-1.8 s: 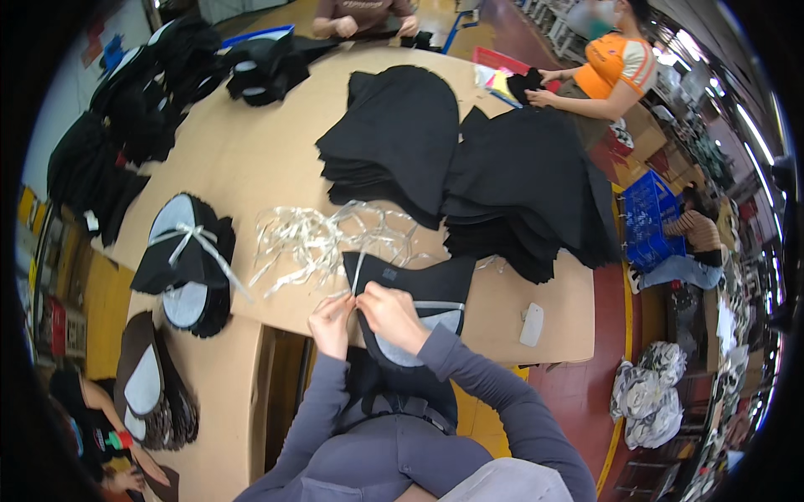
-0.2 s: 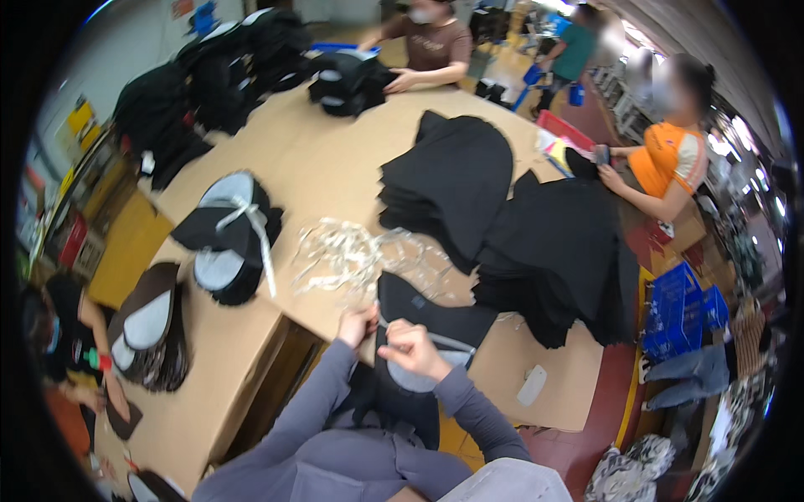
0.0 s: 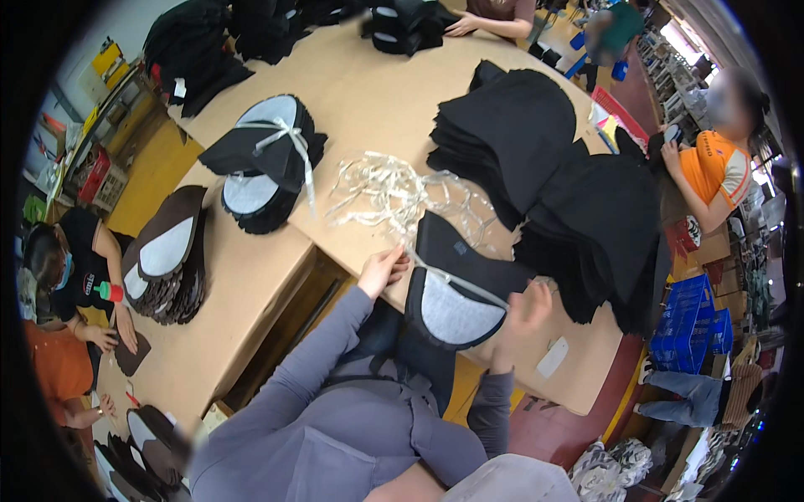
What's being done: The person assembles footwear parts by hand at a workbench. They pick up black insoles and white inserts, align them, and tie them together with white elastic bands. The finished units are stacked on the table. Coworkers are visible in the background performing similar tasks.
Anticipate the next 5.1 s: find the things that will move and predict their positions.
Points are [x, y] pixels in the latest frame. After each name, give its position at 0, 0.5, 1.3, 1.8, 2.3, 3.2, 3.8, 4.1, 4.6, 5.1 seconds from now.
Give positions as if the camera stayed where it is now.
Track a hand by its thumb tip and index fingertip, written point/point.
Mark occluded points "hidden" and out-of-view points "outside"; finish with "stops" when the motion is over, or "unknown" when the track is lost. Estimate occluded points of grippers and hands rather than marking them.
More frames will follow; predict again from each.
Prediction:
tied bundle of black pieces with white inserts: [460, 284] [477, 304] [261, 123] [254, 128] stops
stack of black bell-shaped pieces: [509, 123] [509, 123] [509, 123] [509, 123] [508, 124] [471, 241] [454, 278] [444, 289] [437, 263] [494, 289]
left hand: [402, 244]/[407, 260] [459, 305]/[459, 267] [243, 100]/[242, 111] [302, 110]/[299, 99] [430, 294]/[432, 291] [429, 228]/[432, 187] [442, 278]/[438, 253] [443, 311]/[438, 236] [403, 265]/[405, 239] [442, 301]/[458, 243]
right hand: [517, 295]/[528, 283] [533, 321]/[521, 305] [275, 125]/[315, 120] [502, 192]/[502, 188] [544, 124]/[563, 127] [548, 253]/[595, 240] [549, 317]/[549, 298] [562, 311]/[541, 273] [474, 310]/[501, 282] [505, 330]/[555, 298]

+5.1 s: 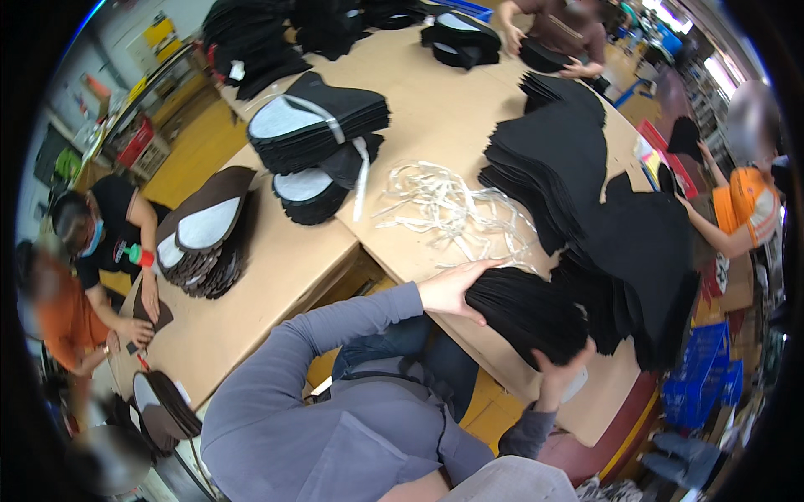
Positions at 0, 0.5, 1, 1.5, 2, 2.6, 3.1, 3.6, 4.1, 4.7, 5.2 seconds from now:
stack of black bell-shaped pieces: [528, 314] [520, 312] [501, 342] [512, 333] [504, 316] [502, 314] [510, 327] [509, 324] [506, 320] [506, 293] [480, 276]
bunch of white elastic bands: [450, 211] [450, 211] [450, 211] [450, 211] [464, 232] [457, 177] [405, 198] [391, 188] [414, 124] [407, 144] [407, 144]
left hand: [477, 318]/[502, 264] [484, 320]/[504, 276] [480, 317]/[486, 294] [483, 314]/[491, 284] [438, 254]/[446, 233] [439, 164]/[453, 156] [478, 249]/[486, 246] [398, 206]/[405, 192] [416, 129]/[408, 115] [470, 301]/[487, 239] [458, 270]/[456, 256]
right hand: [531, 355]/[584, 330] [518, 340]/[558, 320] [536, 354]/[547, 354] [545, 347]/[553, 342] [542, 332]/[544, 337] [532, 334]/[539, 334] [521, 360]/[538, 349] [525, 348]/[537, 341] [525, 345]/[539, 338] [507, 343]/[547, 323] [518, 296]/[535, 290]

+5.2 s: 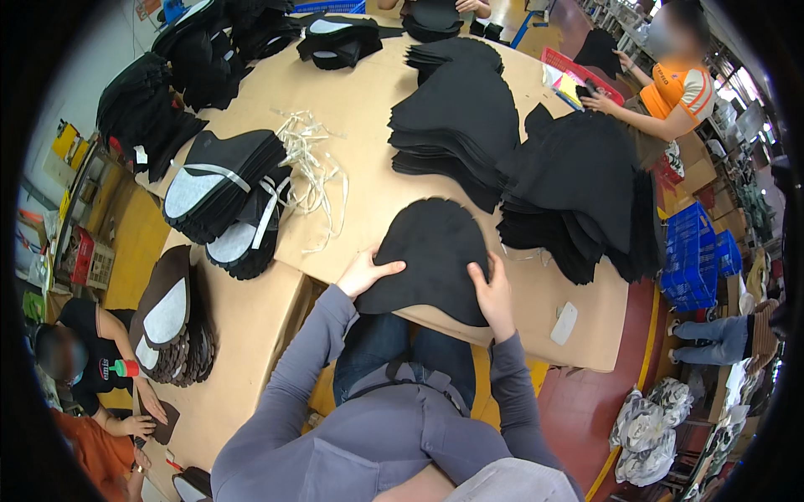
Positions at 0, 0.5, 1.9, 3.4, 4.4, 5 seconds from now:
stack of black bell-shaped pieces: [428, 261] [428, 265] [431, 262] [442, 293] [428, 293] [438, 267]
left hand: [404, 265]/[399, 251] [394, 252]/[394, 265] [410, 262]/[399, 254] [408, 283]/[405, 245] [398, 273]/[402, 265] [398, 276]/[394, 252]
right hand: [472, 266]/[488, 252] [480, 125]/[517, 111] [468, 270]/[488, 259] [479, 291]/[499, 267] [470, 295]/[483, 276] [463, 296]/[487, 269]

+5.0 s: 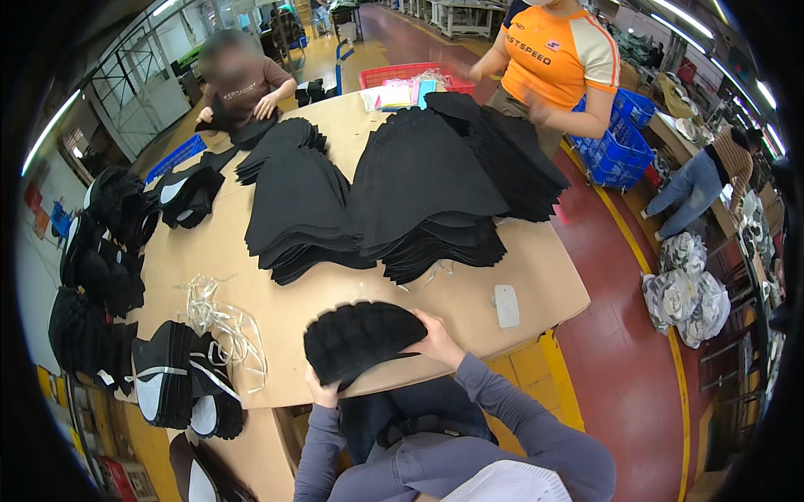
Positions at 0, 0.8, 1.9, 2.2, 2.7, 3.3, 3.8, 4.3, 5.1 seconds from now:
stack of black bell-shaped pieces: [362, 340] [369, 355] [367, 337] [391, 305] [383, 306] [375, 307] [375, 311] [358, 335] [365, 339]
left hand: [337, 367]/[324, 349] [334, 366]/[327, 350] [324, 338]/[311, 318] [370, 343]/[347, 330] [361, 341]/[338, 323] [353, 345]/[336, 329] [354, 345]/[338, 333] [325, 358]/[331, 365] [328, 361]/[330, 367]
right hand: [397, 350]/[402, 315] [407, 348]/[412, 323] [403, 303]/[402, 283] [432, 304]/[428, 287] [431, 318]/[431, 286] [418, 327]/[418, 295] [418, 328]/[419, 297] [389, 330]/[408, 324] [402, 170]/[409, 143]

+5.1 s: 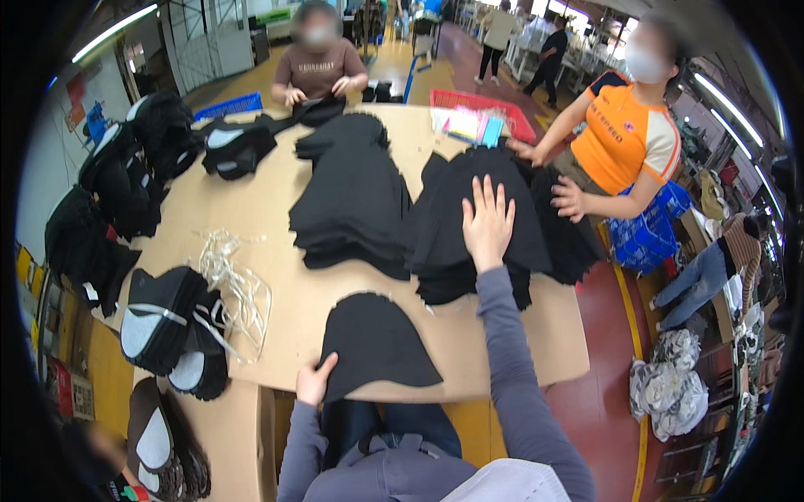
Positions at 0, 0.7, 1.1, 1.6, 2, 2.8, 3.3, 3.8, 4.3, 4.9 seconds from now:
stack of black bell-shaped pieces: [374, 345] [376, 348] [376, 342] [377, 341] [376, 342] [373, 342] [394, 347] [391, 369] [389, 377] [394, 362]
left hand: [333, 355]/[330, 362] [334, 357]/[332, 365] [334, 352]/[331, 361] [337, 352]/[333, 363] [335, 352]/[332, 364] [335, 356]/[329, 363] [375, 396]/[348, 370] [352, 373]/[334, 348] [349, 365]/[341, 352] [356, 369]/[341, 348]
right hand: [467, 200]/[480, 177] [430, 340]/[426, 334] [429, 336]/[425, 331] [431, 334]/[427, 330] [431, 333]/[427, 329] [427, 335]/[424, 329] [418, 357]/[422, 324] [421, 356]/[431, 327] [433, 350]/[431, 345] [434, 339]/[427, 333]

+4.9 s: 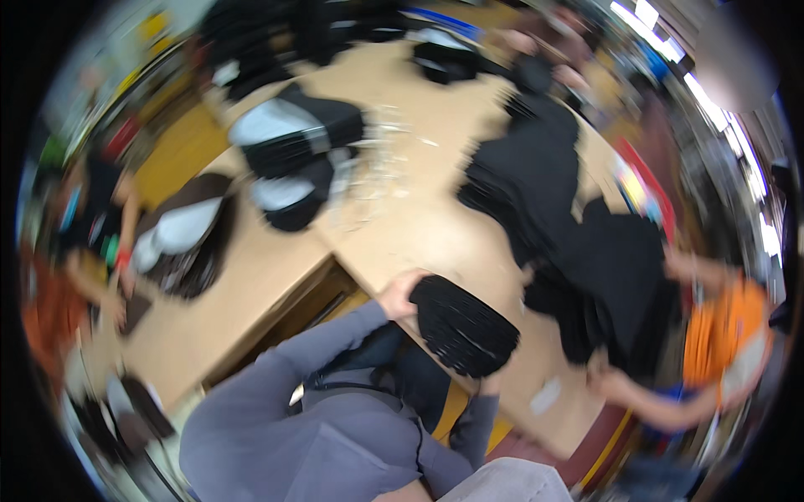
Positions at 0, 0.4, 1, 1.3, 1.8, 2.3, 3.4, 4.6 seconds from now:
stack of black bell-shaped pieces: [462, 325] [492, 300] [495, 283] [479, 304] [477, 328] [444, 343] [435, 338] [445, 356]
left hand: [431, 304]/[437, 278] [445, 305]/[445, 271] [451, 302]/[450, 268] [437, 307]/[440, 271] [431, 314]/[440, 280] [424, 304]/[425, 283] [417, 300]/[416, 285] [424, 317]/[419, 296]
right hand: [504, 335]/[502, 326] [505, 317]/[505, 309] [569, 314]/[556, 313] [615, 348]/[605, 345] [515, 346]/[515, 332] [486, 344]/[498, 332] [475, 346]/[496, 332] [486, 353]/[494, 344]

